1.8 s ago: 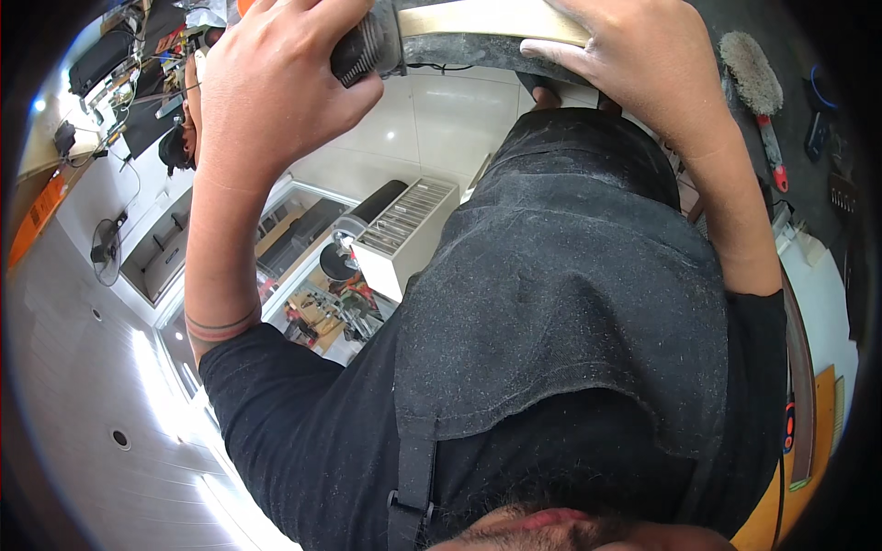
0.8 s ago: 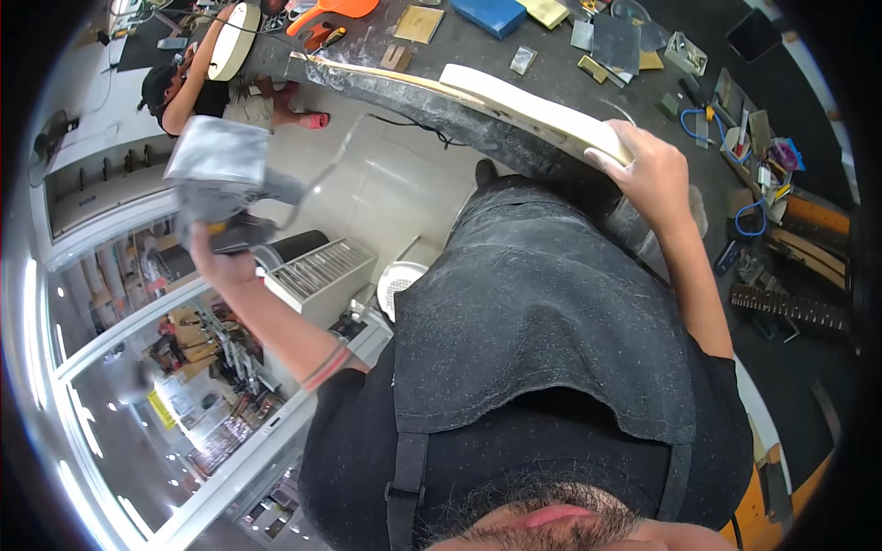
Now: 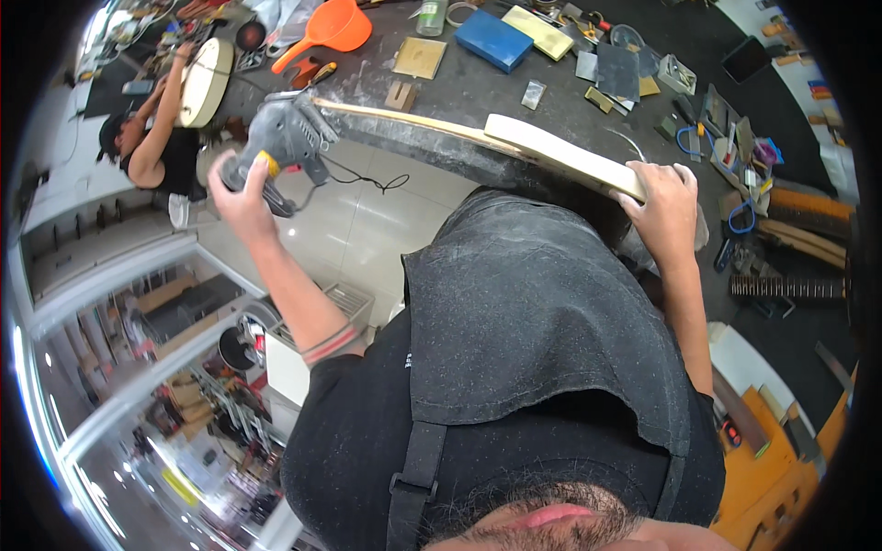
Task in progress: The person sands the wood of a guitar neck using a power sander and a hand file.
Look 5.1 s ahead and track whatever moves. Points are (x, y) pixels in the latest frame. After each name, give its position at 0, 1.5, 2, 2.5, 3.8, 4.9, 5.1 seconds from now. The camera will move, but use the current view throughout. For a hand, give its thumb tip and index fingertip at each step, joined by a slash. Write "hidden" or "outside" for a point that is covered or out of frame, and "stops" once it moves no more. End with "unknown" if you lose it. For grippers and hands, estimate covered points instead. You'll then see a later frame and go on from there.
gray electric palm sander: (283, 141) (447, 85) (445, 89) (436, 83) stops
unfinished pale wooden guitar: (544, 147) (558, 159) (568, 154) (600, 177) (612, 184) (599, 171) (607, 174)
left hand: (259, 159)/(235, 153) (439, 93)/(466, 73) (434, 90)/(460, 65) (529, 154)/(556, 148) (550, 162)/(586, 160) (540, 191)/(561, 140) (574, 209)/(596, 155)
right hand: (621, 194)/(633, 167) (628, 203)/(670, 180) (619, 193)/(653, 171) (584, 186)/(594, 156) (610, 212)/(633, 177) (636, 210)/(654, 174) (642, 212)/(661, 177)

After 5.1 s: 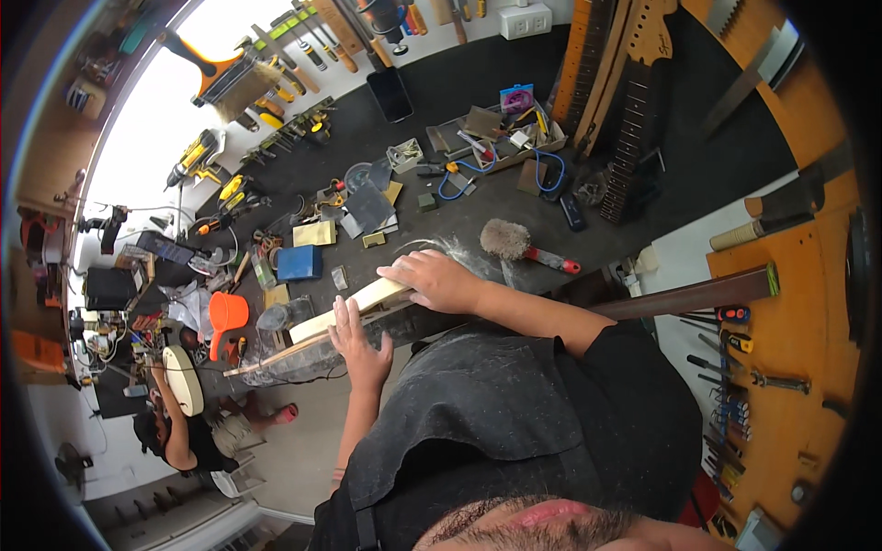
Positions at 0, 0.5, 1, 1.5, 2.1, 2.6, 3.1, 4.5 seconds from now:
left hand: (383, 335)/(349, 299) (326, 354)/(305, 321) (374, 322)/(346, 287) (349, 326)/(336, 292) (331, 329)/(321, 294) (344, 326)/(329, 292) (328, 336)/(317, 302) unknown
right hand: (409, 296)/(381, 271) (417, 293)/(390, 263) (444, 282)/(433, 249) (561, 364)/(569, 354) (581, 363)/(569, 378) (583, 369)/(572, 375) (580, 363)/(577, 357) (563, 293)/(562, 282)

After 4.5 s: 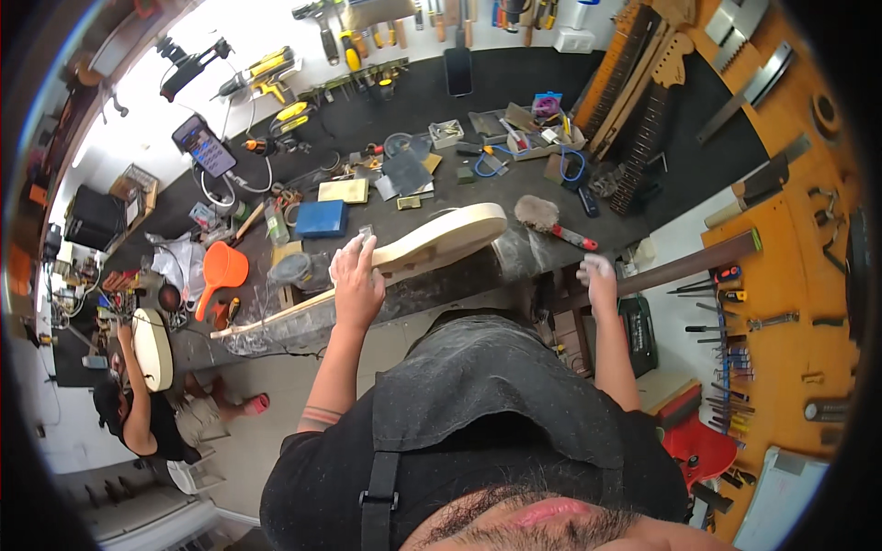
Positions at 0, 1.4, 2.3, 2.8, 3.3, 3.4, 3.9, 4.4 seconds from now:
unfinished pale wooden guitar: hidden (406, 227) (402, 222) (406, 226) (406, 224) (408, 226) (430, 240) (418, 247)
clear drawer with yellow pad and small tools: hidden (605, 440) (585, 459) (611, 442) hidden hidden hidden hidden
clear drawer of files and rasps: hidden hidden hidden (602, 448) (585, 453) stops
hand file with light wooden handle: hidden hidden hidden hidden (595, 459) (595, 459) (591, 456) (572, 472)
right hand: (587, 264)/(584, 256) (601, 444)/(603, 442) (557, 462)/(561, 460) (604, 436)/(610, 438) (555, 453)/(560, 453) (551, 459)/(556, 458) (573, 456)/(573, 462) (541, 478)/(532, 479)

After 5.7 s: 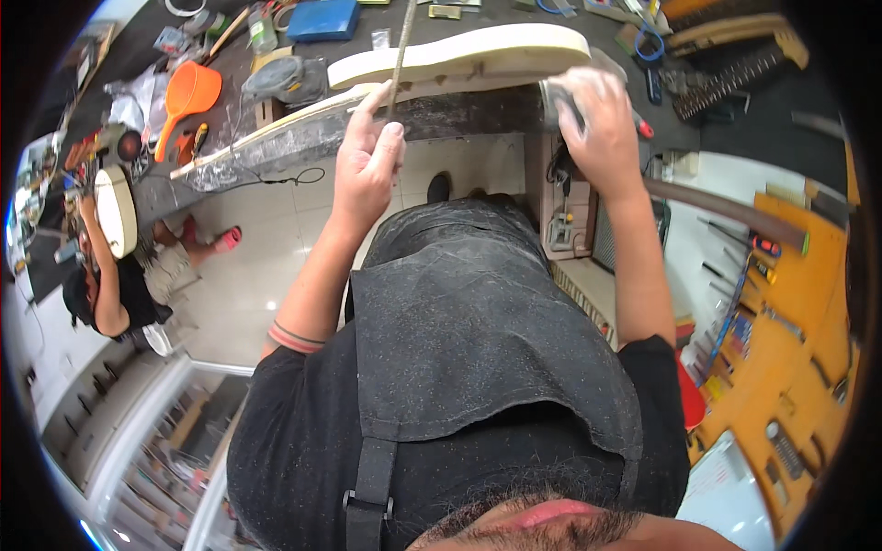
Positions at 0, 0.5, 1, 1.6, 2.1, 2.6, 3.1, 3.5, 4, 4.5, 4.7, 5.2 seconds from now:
unfinished pale wooden guitar: (448, 62) (415, 77) (432, 75) (438, 76) (440, 73) (441, 73) (435, 71) stops
hand file with light wooden handle: (400, 66) (457, 43) (483, 71) (475, 65) (469, 62) (451, 44) (438, 39) (436, 38) (432, 34) (482, 80) (456, 51) (435, 45)
left hand: (395, 124)/(397, 93) (470, 106)/(453, 78) (503, 149)/(485, 112) (500, 146)/(480, 102) (495, 141)/(476, 93) (480, 115)/(461, 73) (464, 103)/(453, 74) (470, 103)/(448, 64) (457, 85)/(446, 62) (501, 141)/(486, 120) (482, 113)/(465, 85) (465, 108)/(444, 75)
right hand: (562, 104)/(559, 83) (513, 61)/(481, 47) stops

